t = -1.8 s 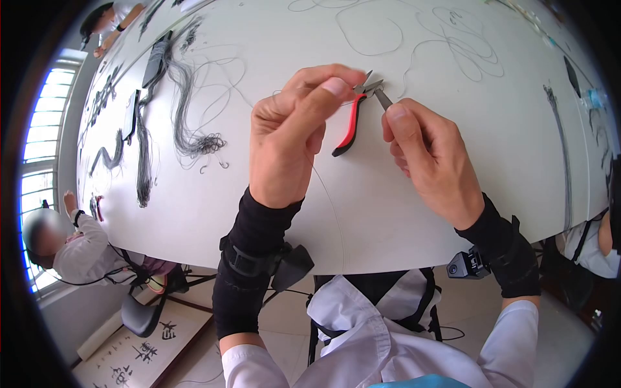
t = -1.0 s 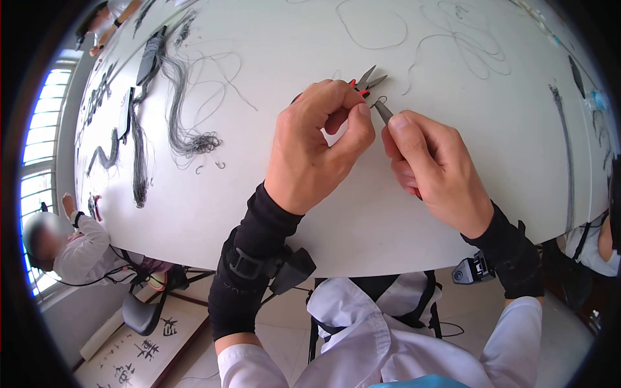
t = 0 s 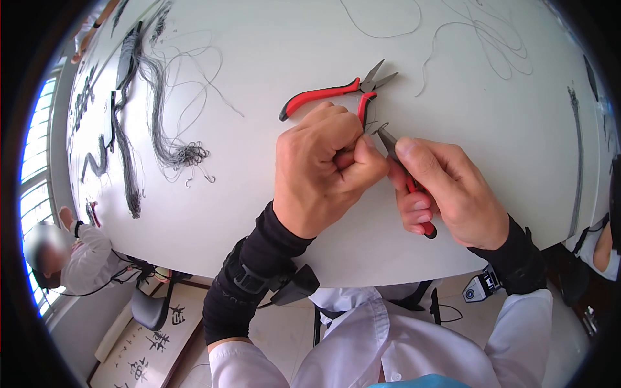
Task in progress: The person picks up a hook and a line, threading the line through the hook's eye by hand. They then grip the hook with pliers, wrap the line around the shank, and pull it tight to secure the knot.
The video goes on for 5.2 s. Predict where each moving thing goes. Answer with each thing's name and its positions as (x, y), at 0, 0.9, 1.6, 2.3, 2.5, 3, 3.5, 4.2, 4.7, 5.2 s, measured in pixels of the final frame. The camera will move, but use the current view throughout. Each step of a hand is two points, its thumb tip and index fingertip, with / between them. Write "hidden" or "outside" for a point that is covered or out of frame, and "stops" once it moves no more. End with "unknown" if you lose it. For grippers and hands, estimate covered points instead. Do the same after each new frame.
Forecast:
red and black flat-nose pliers: (394, 150) (432, 132) (453, 129) (427, 149) (416, 147) (415, 142) (418, 145) (416, 140) (415, 143) (410, 145)
small fishing hook: (381, 128) (381, 147) (405, 139) (395, 129) (391, 124) (400, 134) (396, 122) (402, 131) (397, 122) (402, 128)
thin dark fishing line: (370, 127) (385, 124) (398, 158) (337, 152) (335, 150) (351, 144) (343, 144) (365, 145) (353, 138) (390, 134)
left hand: (359, 145)/(332, 157) (365, 157)/(358, 171) (386, 151)/(384, 153) (376, 132)/(376, 136) (372, 132)/(373, 130) (384, 140)/(384, 137) (379, 132)/(380, 127) (387, 141)/(385, 144) (381, 131)/(383, 136) (381, 133)/(389, 149)
right hand: (402, 140)/(404, 192) (414, 145)/(387, 155) (418, 144)/(420, 152) (444, 146)/(421, 179) (430, 149)/(417, 184) (428, 147)/(417, 180) (429, 143)/(416, 186) (428, 144)/(422, 179) (429, 147)/(416, 180) (423, 153)/(416, 174)

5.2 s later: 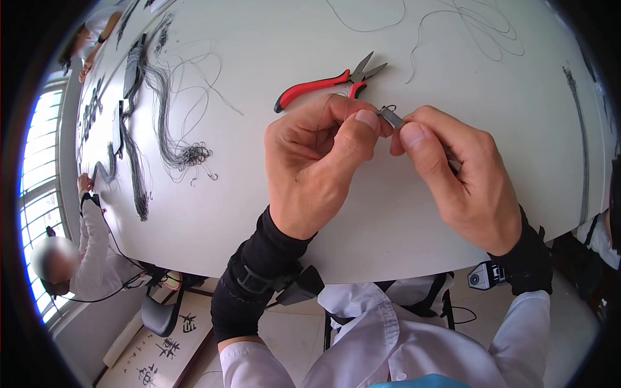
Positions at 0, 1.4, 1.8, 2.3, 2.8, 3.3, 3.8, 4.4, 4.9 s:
red and black flat-nose pliers: (400, 125) (401, 123) (424, 116) (408, 121) (405, 120) (403, 128) (395, 145) (404, 147) (399, 149)
small fishing hook: (388, 109) (386, 105) (379, 95) (385, 101) (389, 102) (388, 107) (385, 119) (391, 116) (386, 122)
thin dark fishing line: (376, 114) (376, 113) (375, 122) (338, 130) (341, 129) (344, 130) (373, 106) (376, 110) (374, 114)
left hand: (367, 114)/(377, 130) (367, 113)/(379, 125) (357, 102)/(372, 118) (363, 111)/(382, 123) (364, 112)/(383, 124) (373, 122)/(380, 135) (367, 121)/(361, 154) (365, 128)/(354, 158) (364, 130)/(336, 163)
right hand: (411, 130)/(410, 156) (409, 129)/(417, 158) (439, 130)/(402, 112) (411, 123)/(406, 129) (404, 125)/(408, 134) (409, 127)/(411, 165) (403, 125)/(407, 193) (411, 112)/(420, 190) (405, 113)/(420, 190)

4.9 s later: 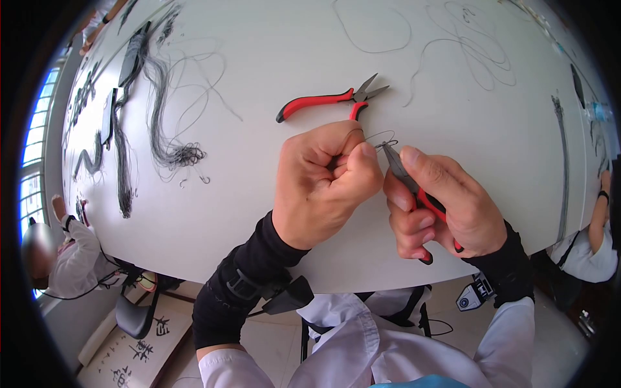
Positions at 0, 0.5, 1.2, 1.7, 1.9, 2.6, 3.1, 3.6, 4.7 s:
red and black flat-nose pliers: (400, 170) (401, 169) (404, 165) (432, 172) (444, 150) (454, 166) (455, 212) (587, 142) (501, 120)
small fishing hook: (390, 144) (391, 141) (389, 133) (393, 145) (395, 150) (402, 170) hidden hidden (455, 114)
thin dark fishing line: (378, 135) (377, 138) (376, 140) (392, 136) (393, 154) (387, 231) (393, 263) (494, 87) (441, 103)
left hand: (368, 149)/(338, 178) (368, 152)/(341, 181) (367, 155)/(343, 182) (353, 150)/(339, 180) (362, 152)/(348, 181) (376, 164)/(353, 203) (378, 198)/(363, 243) (247, 236)/(326, 194) (432, 112)/(428, 103)
right hand: (409, 138)/(415, 208) (410, 135)/(413, 204) (411, 129)/(414, 197) (419, 184)/(410, 211) (411, 165)/(402, 157) (415, 180)/(412, 173) (421, 231)/(419, 216) (576, 128)/(566, 121) (481, 120)/(461, 127)

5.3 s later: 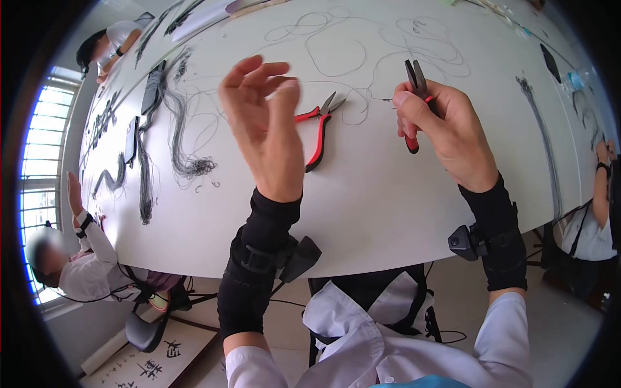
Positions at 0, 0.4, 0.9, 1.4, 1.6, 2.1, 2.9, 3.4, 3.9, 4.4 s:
red and black flat-nose pliers: (421, 92) (416, 98) (414, 103) (409, 108) (408, 108) (408, 107) (409, 108) (416, 111) stops
small fishing hook: (389, 100) (385, 109) (384, 109) (381, 114) stops
thin dark fishing line: (355, 97) (345, 116) (346, 121) (349, 126) (349, 127) (350, 128) (350, 129) (348, 127) (348, 122) (348, 121)
left hand: (295, 86)/(264, 53) (364, 115)/(367, 100) (367, 113)/(367, 108) (362, 116)/(363, 110) (363, 117)/(366, 109) (360, 113)/(370, 106) (363, 117)/(370, 110) (365, 121)/(365, 110) (362, 119)/(362, 109) unknown
right hand: (397, 94)/(396, 113) (395, 102)/(394, 123) (391, 108)/(393, 126) (388, 112)/(389, 133) (391, 112)/(383, 129) (395, 107)/(388, 129) (394, 112)/(394, 137) (390, 118)/(394, 123) (392, 116)/(394, 121) (389, 116)/(392, 126)

